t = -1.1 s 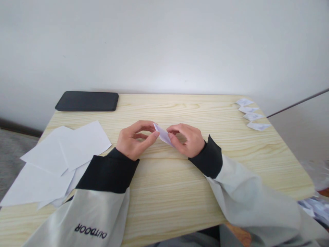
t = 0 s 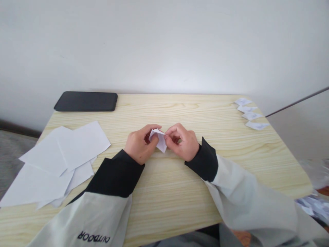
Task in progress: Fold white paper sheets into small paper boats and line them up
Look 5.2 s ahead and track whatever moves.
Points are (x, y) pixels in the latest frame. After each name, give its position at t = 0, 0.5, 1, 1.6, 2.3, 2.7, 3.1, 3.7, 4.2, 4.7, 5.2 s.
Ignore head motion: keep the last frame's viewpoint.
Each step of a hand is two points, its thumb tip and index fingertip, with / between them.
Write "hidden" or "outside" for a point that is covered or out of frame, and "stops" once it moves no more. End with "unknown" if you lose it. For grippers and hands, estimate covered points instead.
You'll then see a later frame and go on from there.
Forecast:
right hand: (166, 138)/(168, 137) (168, 138)/(163, 133) (168, 139)/(160, 134) (168, 137)/(160, 133) (171, 136)/(164, 135) (171, 136)/(166, 135) (171, 134)/(167, 133) (170, 139)/(163, 137) (170, 136)/(164, 132) (167, 137)/(165, 133) (168, 135)/(166, 135)

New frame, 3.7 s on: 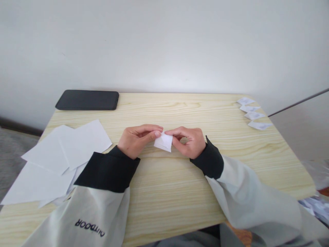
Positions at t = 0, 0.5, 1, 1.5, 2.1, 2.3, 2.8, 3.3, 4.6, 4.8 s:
folded white paper boat: (164, 141) (165, 138) (164, 138) (164, 135) (165, 137) (164, 137) (163, 137) (162, 138) (165, 134) (164, 139)
right hand: (171, 138)/(164, 136) (171, 135)/(166, 131) (169, 136)/(166, 132) (170, 134)/(167, 134) (170, 132)/(168, 132) (169, 133)/(168, 133) (169, 132)/(168, 132) (167, 133)/(167, 134) (169, 129)/(173, 125) (166, 133)/(171, 131)

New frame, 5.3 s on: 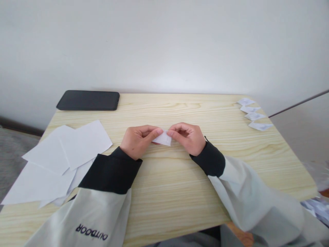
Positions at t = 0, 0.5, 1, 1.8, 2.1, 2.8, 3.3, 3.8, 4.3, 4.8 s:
folded white paper boat: (163, 139) (163, 135) (166, 130) (161, 133) (163, 135) (163, 135) (162, 138) stops
left hand: (165, 131)/(164, 132) (167, 133)/(165, 135) (166, 130)/(165, 134) (167, 136)/(161, 124) (163, 139)/(162, 133) (161, 140)/(164, 134) (160, 137)/(164, 134) (159, 134)/(161, 135) (158, 133)/(158, 135) (157, 133)/(157, 136)

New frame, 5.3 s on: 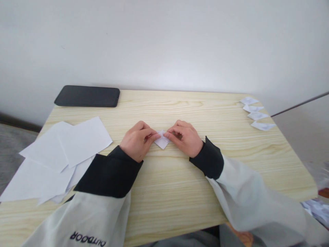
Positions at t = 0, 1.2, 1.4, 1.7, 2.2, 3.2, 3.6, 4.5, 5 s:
folded white paper boat: (161, 140) (162, 138) (161, 138) (161, 139) (161, 138) (160, 137) (161, 135) (161, 132) (163, 131)
left hand: (158, 134)/(156, 138) (159, 132)/(154, 137) (158, 131)/(154, 136) (158, 132)/(155, 134) (155, 133)/(151, 130) (158, 134)/(156, 128) (158, 135)/(156, 128) (157, 131)/(157, 128) (159, 133)/(159, 128)
right hand: (164, 134)/(166, 137) (164, 132)/(167, 135) (163, 130)/(168, 135) (162, 130)/(169, 135) (164, 132)/(169, 132) (165, 132)/(168, 131) (166, 132)/(168, 137) (169, 133)/(164, 132) (169, 131)/(166, 127)

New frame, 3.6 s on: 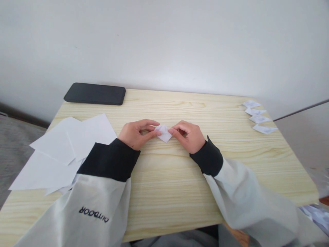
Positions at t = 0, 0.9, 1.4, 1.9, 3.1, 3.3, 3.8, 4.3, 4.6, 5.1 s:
left hand: (161, 133)/(159, 127) (160, 129)/(160, 126) (162, 131)/(162, 127) (163, 133)/(161, 134) (162, 133)/(163, 134) (163, 133)/(165, 133) (162, 133)/(165, 135) (158, 136)/(163, 136) (169, 133)/(161, 136) (168, 135)/(163, 133)
right hand: (169, 130)/(170, 135) (171, 132)/(167, 130) (171, 130)/(169, 126) (170, 134)/(168, 131) (175, 130)/(171, 127) (175, 130)/(171, 129) (177, 130)/(170, 133) stops

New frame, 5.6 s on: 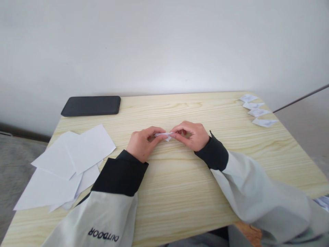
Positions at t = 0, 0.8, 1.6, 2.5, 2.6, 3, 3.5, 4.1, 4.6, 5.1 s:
left hand: (168, 136)/(165, 134) (170, 137)/(167, 136) (169, 129)/(166, 127) (165, 137)/(166, 126) (165, 136)/(165, 126) (160, 133)/(161, 130) (163, 133)/(161, 122) (168, 132)/(164, 127) (171, 138)/(166, 133) (169, 134)/(166, 134)
right hand: (171, 135)/(171, 135) (172, 134)/(173, 134) (176, 134)/(173, 136) (172, 136)/(170, 135) (172, 136)/(171, 136) (176, 132)/(171, 131) (177, 131)/(169, 131) (180, 131)/(172, 133) (171, 134)/(171, 128) (169, 134)/(169, 130)

